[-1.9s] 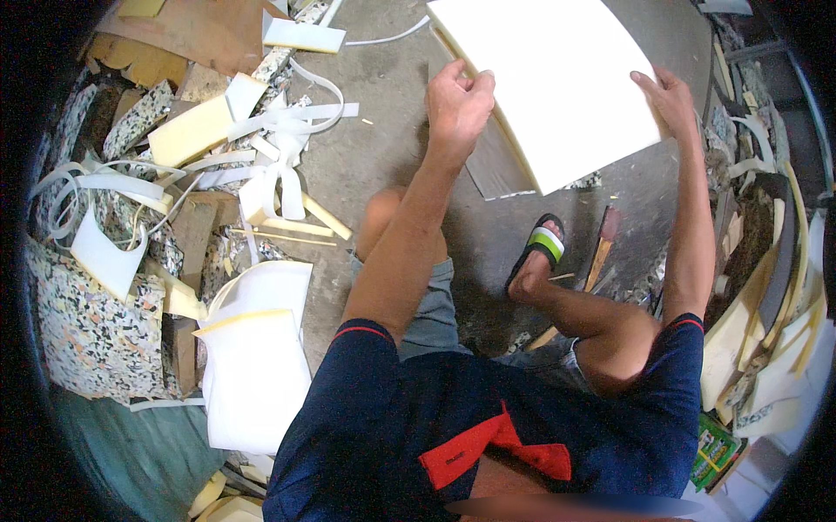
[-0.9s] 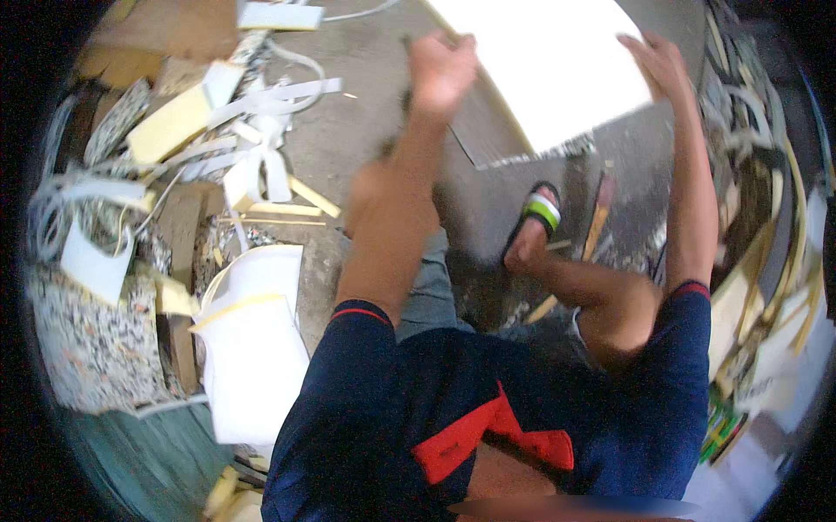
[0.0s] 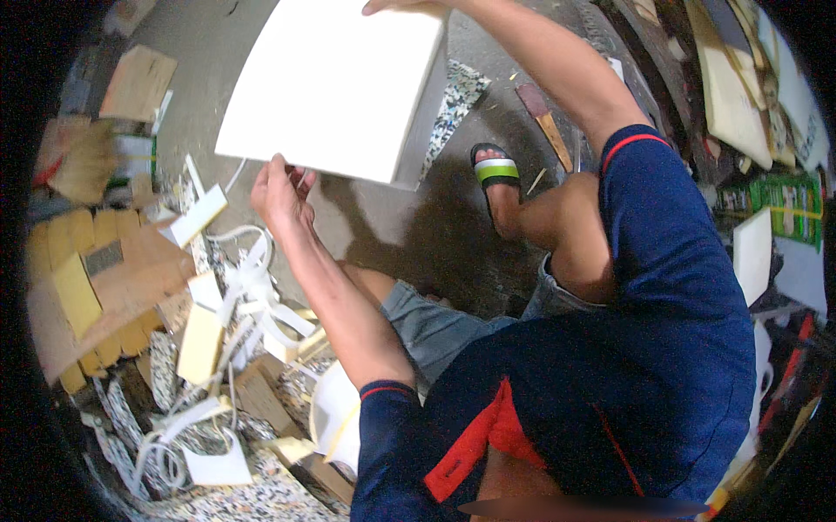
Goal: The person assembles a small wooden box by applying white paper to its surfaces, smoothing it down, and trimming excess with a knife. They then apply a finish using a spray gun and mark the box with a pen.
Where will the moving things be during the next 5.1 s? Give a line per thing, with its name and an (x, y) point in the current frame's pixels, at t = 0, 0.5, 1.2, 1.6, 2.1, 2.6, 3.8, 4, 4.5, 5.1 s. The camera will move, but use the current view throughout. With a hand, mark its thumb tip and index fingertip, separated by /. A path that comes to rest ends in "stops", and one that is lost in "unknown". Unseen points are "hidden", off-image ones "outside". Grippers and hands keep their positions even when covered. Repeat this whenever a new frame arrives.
white foam sheet: (340, 89) (331, 82) (327, 73) (327, 79) (336, 102) (355, 98) (344, 91) (345, 99) (364, 98) (319, 74)
white-covered wooden box: (423, 130) (423, 130) (423, 130) (423, 130) (423, 130) (423, 130) (409, 125) (406, 132) (406, 134) (414, 128)
left hand: (275, 154)/(285, 155) (274, 147)/(280, 153) (279, 149)/(279, 153) (279, 148)/(278, 153) (274, 147)/(271, 160) (258, 159)/(286, 136) (301, 159)/(310, 138) (293, 167)/(306, 136) (289, 172)/(298, 137) (284, 184)/(307, 149)
right hand: (369, 9)/outside (370, 1)/outside outside (386, 3)/outside (395, 5)/outside (409, 147)/(387, 145) (408, 132)/(395, 127) (407, 140)/(396, 134) (409, 148)/(395, 144) (297, 168)/(306, 128)

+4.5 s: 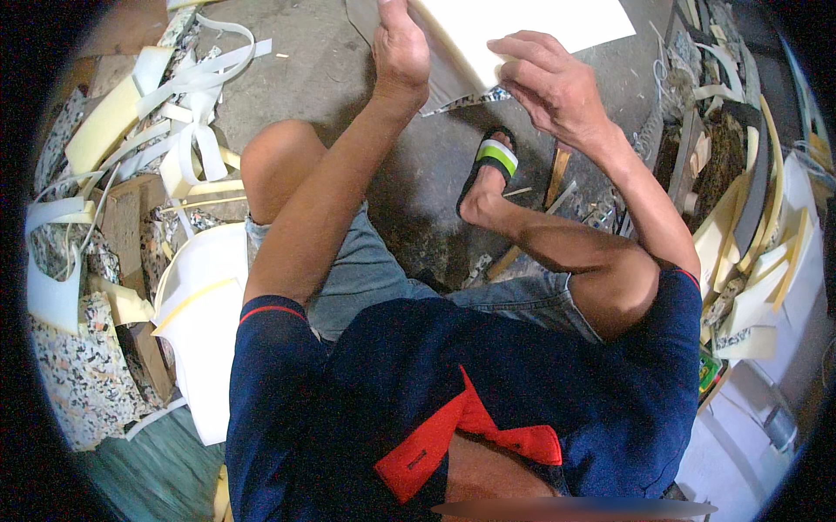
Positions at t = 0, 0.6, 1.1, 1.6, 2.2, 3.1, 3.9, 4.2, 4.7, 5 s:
white foam sheet: (522, 16) outside outside outside (512, 0) (647, 153) (641, 158) (644, 154) (648, 174) (633, 202)
white-covered wooden box: (444, 68) (455, 70) (469, 66) (455, 64) (422, 72) (499, 44) (489, 34) (485, 27) (488, 49) (484, 62)
left hand: outside (357, 4)/outside outside outside outside (540, 117)/(548, 90) (526, 114)/(535, 92) (525, 109)/(539, 90) (513, 140)/(513, 127) (615, 70)/(600, 40)
right hand: (508, 83)/(506, 69) outside outside outside (519, 52)/(548, 6) (575, 195)/(590, 208) (568, 192)/(589, 215) (562, 187)/(584, 209) (609, 165)/(595, 193) (585, 200)/(571, 218)

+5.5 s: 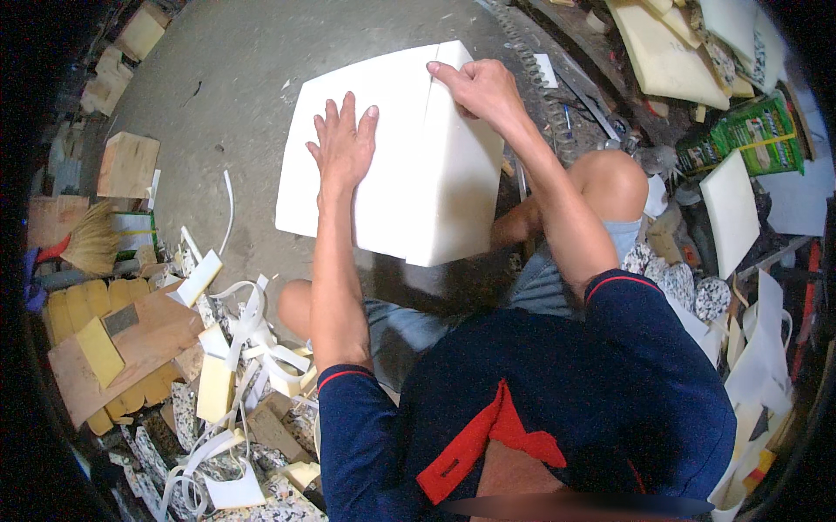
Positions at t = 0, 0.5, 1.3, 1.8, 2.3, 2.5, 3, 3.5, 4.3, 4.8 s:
white foam sheet: (460, 159) (461, 158) (445, 164) (444, 162) (447, 162) (448, 160) (453, 163) (443, 170) (439, 143) (421, 151)
white-covered wooden box: (372, 159) (368, 164) (360, 171) (361, 164) (361, 161) (361, 159) (363, 161) (359, 166) (348, 158) (339, 168)
right hand: (438, 69)/(465, 102) (449, 72)/(458, 96) (449, 67)/(453, 89) (431, 67)/(440, 94) (423, 67)/(437, 90) (428, 60)/(438, 88) (421, 142)/(448, 167) (432, 139)/(445, 168) (384, 211)/(414, 207) (390, 192)/(411, 207)

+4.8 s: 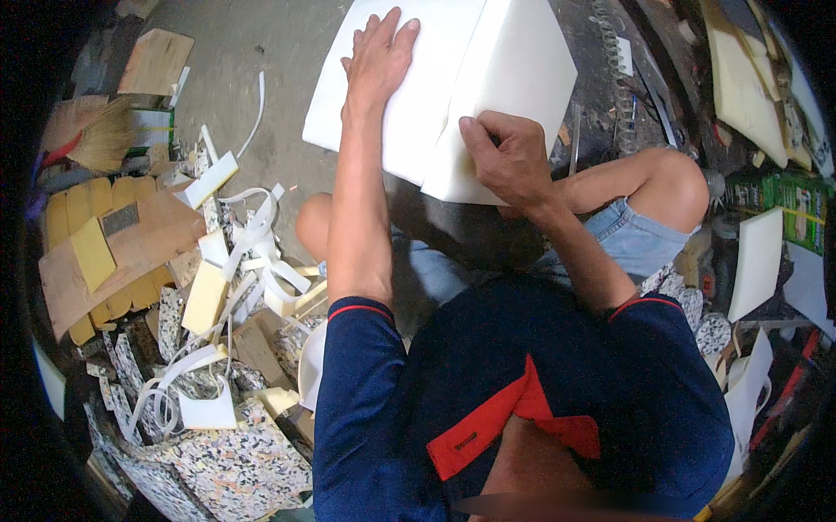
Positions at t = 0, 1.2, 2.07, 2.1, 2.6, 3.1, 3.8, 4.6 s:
white foam sheet: (507, 89) (393, 84) (346, 148) (348, 147) (378, 61) (370, 60) (387, 49) (422, 24)
white-covered wooden box: (398, 85) (290, 86) (375, 48) (377, 47) (397, 85) (414, 121) (483, 8) (483, 8)
left hand: (414, 26)/(394, 10) (292, 62)/(267, 92) (261, 148)/(248, 154) (261, 144)/(248, 151) (282, 48)/(242, 47) (290, 94)/(282, 117) (438, 107)/(418, 40) (439, 116)/(413, 47)
right hand: (462, 122)/(478, 144) (311, 200)/(308, 151) (388, 120)/(394, 78) (397, 110)/(405, 67) outside/(457, 12) (490, 5)/(464, 24) (492, 7)/(524, 20) (482, 70)/(498, 80)

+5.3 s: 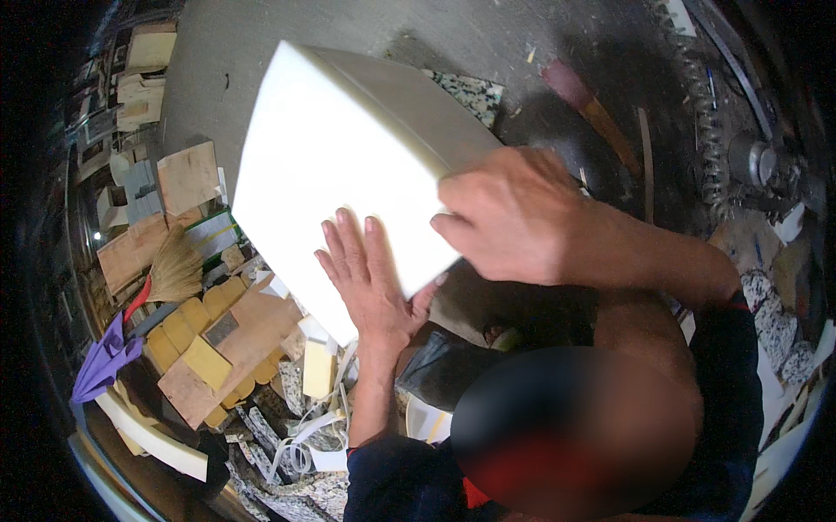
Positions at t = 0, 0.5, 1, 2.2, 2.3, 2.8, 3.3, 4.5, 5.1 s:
white foam sheet: (337, 183) (348, 189) (326, 186) (345, 183) (349, 181) (361, 180) (361, 190) (335, 199) (335, 199)
left hand: (448, 276)/(369, 215) (299, 138)/(267, 119) (309, 147)/(274, 120) (323, 120)/(303, 87) (322, 119)/(301, 87) (319, 118)/(297, 87) (317, 113)/(294, 83) (352, 244)/(306, 228) (254, 156)/(238, 153)
right hand: (442, 217)/(481, 216) (334, 121)/(382, 104) (315, 135)/(341, 134) (427, 191)/(486, 169) (413, 183)/(473, 160) (479, 225)/(534, 199) (401, 173)/(453, 166) (351, 207)/(318, 162) (356, 194)/(323, 148)

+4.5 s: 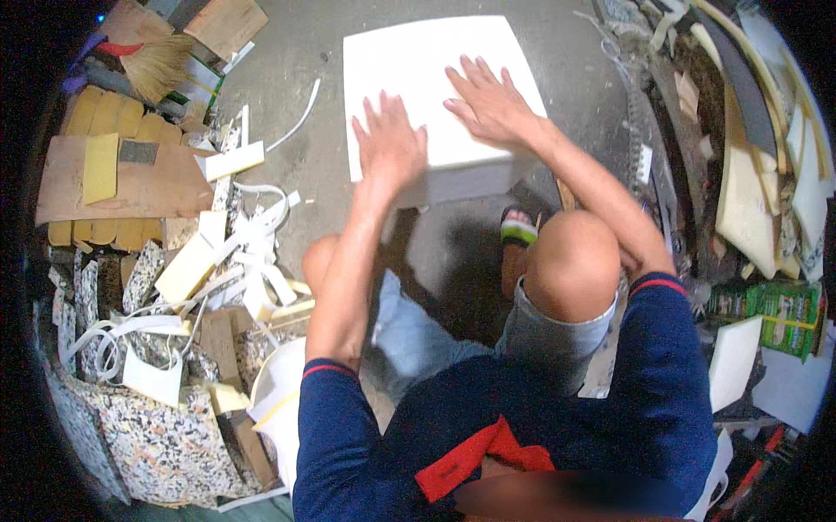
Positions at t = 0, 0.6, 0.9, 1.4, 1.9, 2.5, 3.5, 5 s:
blue and silver marker pen: hidden hidden hidden (645, 218) (645, 218) (645, 218) (645, 218) (545, 82)
left hand: (424, 126)/(396, 94) (392, 35)/(372, 25) (391, 38)/(376, 24) (374, 47)/(351, 32) (476, 148)/(464, 122) (689, 326)/(699, 277) (306, 162)/(314, 140) (543, 141)/(517, 118)
right hand: (453, 106)/(454, 72) (457, 104)/(458, 71) (461, 22)/(479, 13) (467, 111)/(497, 78) (456, 159)/(433, 90) (687, 363)/(710, 335) (633, 223)/(644, 211) (542, 74)/(538, 91)

